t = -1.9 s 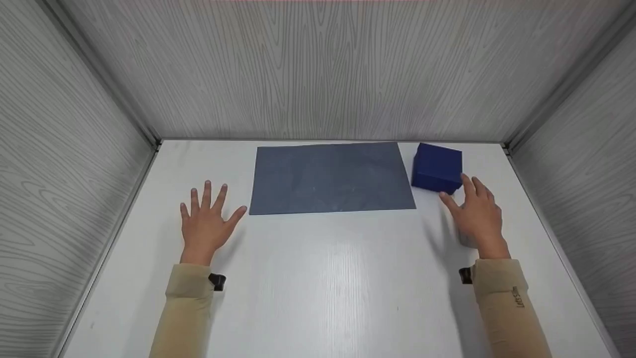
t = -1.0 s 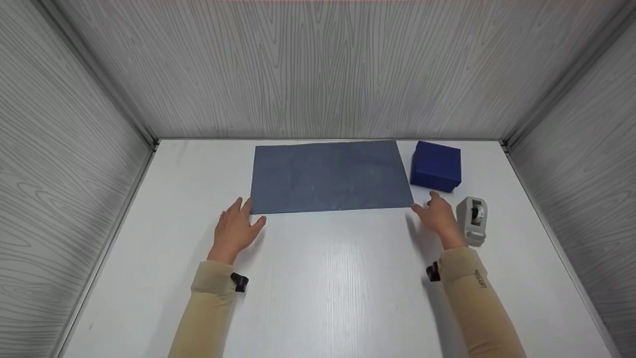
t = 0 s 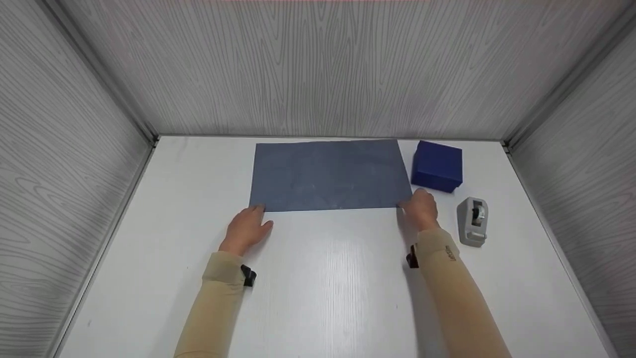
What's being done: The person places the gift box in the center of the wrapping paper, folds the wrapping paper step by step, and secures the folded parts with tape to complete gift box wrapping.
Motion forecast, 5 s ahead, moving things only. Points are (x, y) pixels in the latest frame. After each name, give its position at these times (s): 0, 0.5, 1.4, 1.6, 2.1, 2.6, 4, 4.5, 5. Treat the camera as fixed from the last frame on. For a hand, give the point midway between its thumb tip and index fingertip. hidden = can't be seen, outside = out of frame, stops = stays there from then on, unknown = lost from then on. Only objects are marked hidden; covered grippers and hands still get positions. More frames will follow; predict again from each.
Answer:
blue-gray and mint wrapping paper: (330, 175) (331, 175) (329, 177) (329, 177) (329, 177) (329, 178) (336, 212) (336, 230) (336, 231)
left hand: (263, 208) (263, 208) (252, 200) (249, 202) (251, 203) (250, 201) (240, 233) (244, 254) (245, 254)
right hand: (403, 197) (402, 198) (405, 194) (405, 193) (404, 193) (406, 190) (426, 229) (426, 250) (420, 232)

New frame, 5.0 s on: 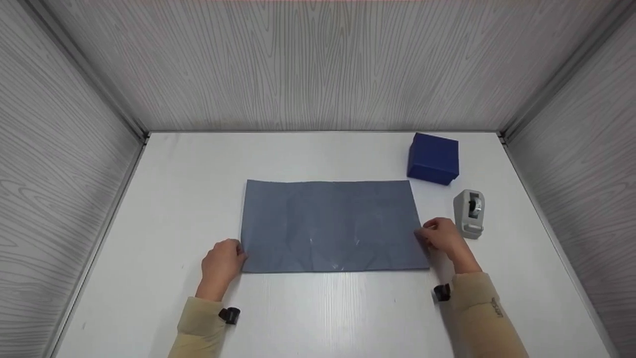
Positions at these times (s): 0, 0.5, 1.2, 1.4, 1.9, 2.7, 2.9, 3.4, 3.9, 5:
blue-gray and mint wrapping paper: (332, 226) (335, 231) (337, 242) stops
dark blue gift box: (433, 158) (433, 158) (433, 158) (433, 158) (433, 158) (433, 158) (433, 158) (432, 159) (431, 160) (377, 163)
left hand: (240, 251) (238, 257) (237, 270) (237, 270) (241, 262) (284, 218) (296, 216) (310, 212) (319, 204) (323, 190)
right hand: (417, 225) (421, 230) (422, 238) (420, 238) (419, 233) (440, 176) (447, 167) (449, 164) (444, 164) (395, 165)

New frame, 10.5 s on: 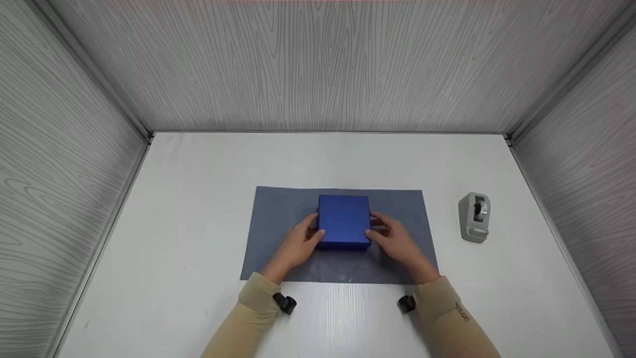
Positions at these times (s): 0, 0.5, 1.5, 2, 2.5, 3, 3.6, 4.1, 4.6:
left hand: (316, 217) (318, 217) (304, 242) (300, 250) (300, 246) (300, 246) (300, 245) (296, 237) (317, 222)
right hand: (363, 217) (365, 219) (415, 234) (420, 252) (419, 247) (427, 234) (420, 231) (408, 231) (383, 235)

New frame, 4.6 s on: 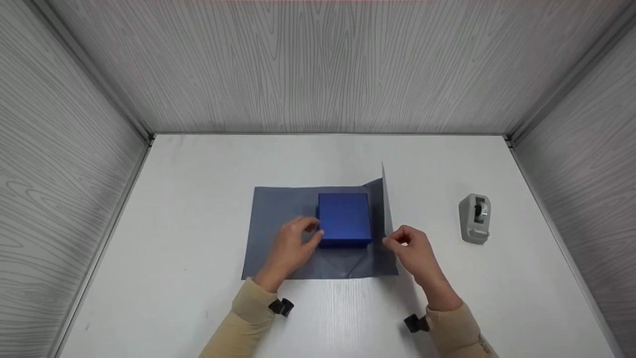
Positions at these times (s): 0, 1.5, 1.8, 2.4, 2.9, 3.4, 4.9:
left hand: (318, 224) (343, 211) (336, 210) (347, 212) (356, 255) (365, 289) (326, 232)
right hand: (383, 237) (349, 234) (366, 220) (369, 206) (379, 205) (382, 204) (371, 208)

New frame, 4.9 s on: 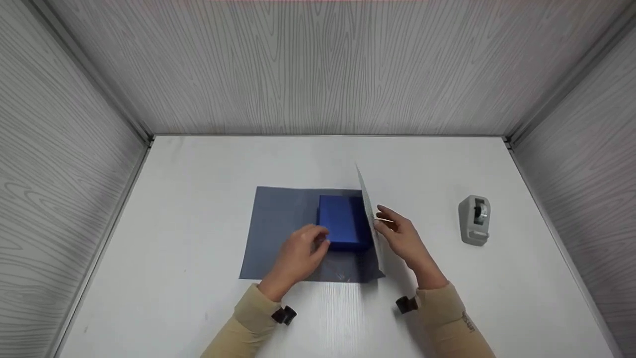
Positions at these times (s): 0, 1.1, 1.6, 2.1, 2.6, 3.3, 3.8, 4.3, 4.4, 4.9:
left hand: (326, 234) (319, 214) (321, 213) (321, 213) (323, 212) (322, 209) (321, 210) (316, 211) (312, 214) (261, 228)
right hand: (371, 209) (354, 222) (354, 219) (354, 217) (357, 207) stops

